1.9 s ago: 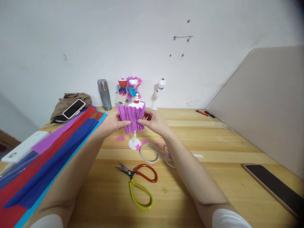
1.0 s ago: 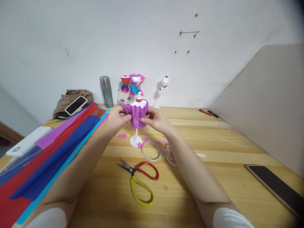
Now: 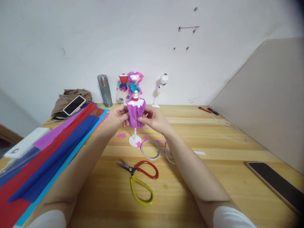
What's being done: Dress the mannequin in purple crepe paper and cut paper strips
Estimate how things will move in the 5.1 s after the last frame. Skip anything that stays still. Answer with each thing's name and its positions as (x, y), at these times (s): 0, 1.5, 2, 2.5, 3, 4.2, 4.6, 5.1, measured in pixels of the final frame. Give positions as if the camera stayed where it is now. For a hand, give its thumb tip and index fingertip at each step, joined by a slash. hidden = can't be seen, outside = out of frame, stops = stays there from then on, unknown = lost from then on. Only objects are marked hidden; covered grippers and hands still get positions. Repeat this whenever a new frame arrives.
right hand: (136, 119)/(137, 115) (136, 120)/(136, 113) (137, 117)/(137, 112) (136, 116)/(138, 113) (136, 115)/(139, 114) (135, 116)/(136, 115) (136, 118)/(136, 116) (137, 113)/(145, 117)

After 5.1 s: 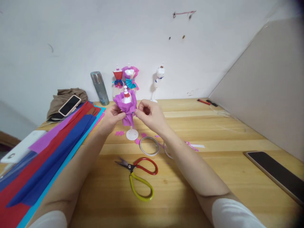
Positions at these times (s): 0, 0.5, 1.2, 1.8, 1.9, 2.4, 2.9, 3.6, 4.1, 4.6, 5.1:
purple crepe paper piece: (127, 110) (130, 109) (132, 109) (132, 109) stops
left hand: (128, 114)/(126, 107) (129, 113)/(126, 106) (133, 112)/(125, 100) (133, 112)/(125, 99) (134, 112)/(125, 100) (133, 112)/(125, 100) (133, 112)/(124, 100) (134, 113)/(126, 100) (135, 113)/(126, 101) stops
right hand: (132, 111)/(140, 114) (131, 112)/(133, 109) (134, 110)/(136, 108) (136, 108)/(138, 109) (134, 110)/(135, 109) (134, 110)/(134, 109) (140, 110)/(143, 111) (134, 110)/(137, 110) (132, 112)/(134, 111) (133, 112)/(138, 112) (135, 110)/(138, 110)

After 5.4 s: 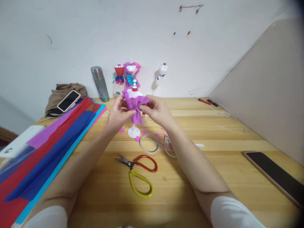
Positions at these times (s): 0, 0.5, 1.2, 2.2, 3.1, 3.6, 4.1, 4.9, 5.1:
small white mannequin with red collar: (134, 109) (135, 109) (135, 110) (134, 108) (134, 107) (134, 108) (137, 108) (136, 118) (136, 118)

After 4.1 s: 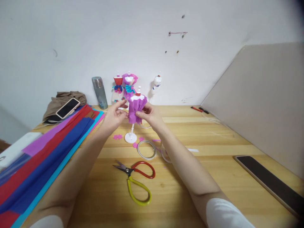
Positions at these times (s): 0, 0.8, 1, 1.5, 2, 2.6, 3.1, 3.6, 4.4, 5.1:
small white mannequin with red collar: (135, 115) (134, 124) (134, 124) (133, 123) (132, 122) (131, 119) (132, 117) (131, 118) stops
left hand: (129, 113)/(129, 101) (134, 113)/(130, 114) (131, 113)/(129, 116) (128, 118)/(125, 125) (133, 116)/(126, 125) (128, 113)/(127, 120) (124, 113)/(128, 114) (127, 114)/(126, 114) (132, 115)/(126, 116) (132, 115)/(127, 118)
right hand: (133, 113)/(136, 110) (137, 116)/(137, 117) (135, 117)/(137, 117) (133, 118)/(133, 116) (132, 117)/(133, 115) (129, 116)/(132, 114) stops

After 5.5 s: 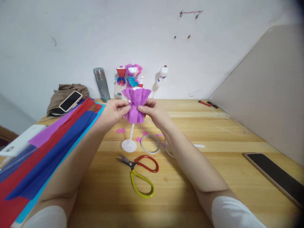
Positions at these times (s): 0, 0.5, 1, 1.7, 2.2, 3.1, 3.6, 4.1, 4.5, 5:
left hand: (135, 108)/(130, 112) (130, 106)/(132, 110) (130, 107)/(130, 115) (132, 106)/(129, 110) (127, 108)/(131, 110) (130, 108)/(130, 111) (128, 107)/(127, 111) (135, 111)/(128, 109) (137, 111)/(133, 106) (139, 112)/(136, 107)

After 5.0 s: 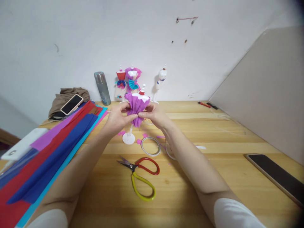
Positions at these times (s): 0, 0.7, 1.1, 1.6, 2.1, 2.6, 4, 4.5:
left hand: (139, 115)/(136, 110) (133, 112)/(131, 110) (131, 112)/(129, 112) (132, 113)/(128, 112) (129, 110)/(130, 112) (128, 110)/(128, 113) (129, 110)/(128, 114) (128, 117)/(125, 120)
right hand: (135, 116)/(136, 110) (137, 114)/(136, 109) (136, 113)/(135, 108) (137, 112)/(136, 107) (136, 113)/(136, 108) (135, 112)/(136, 109) (133, 113)/(134, 109) (135, 109)/(139, 108)

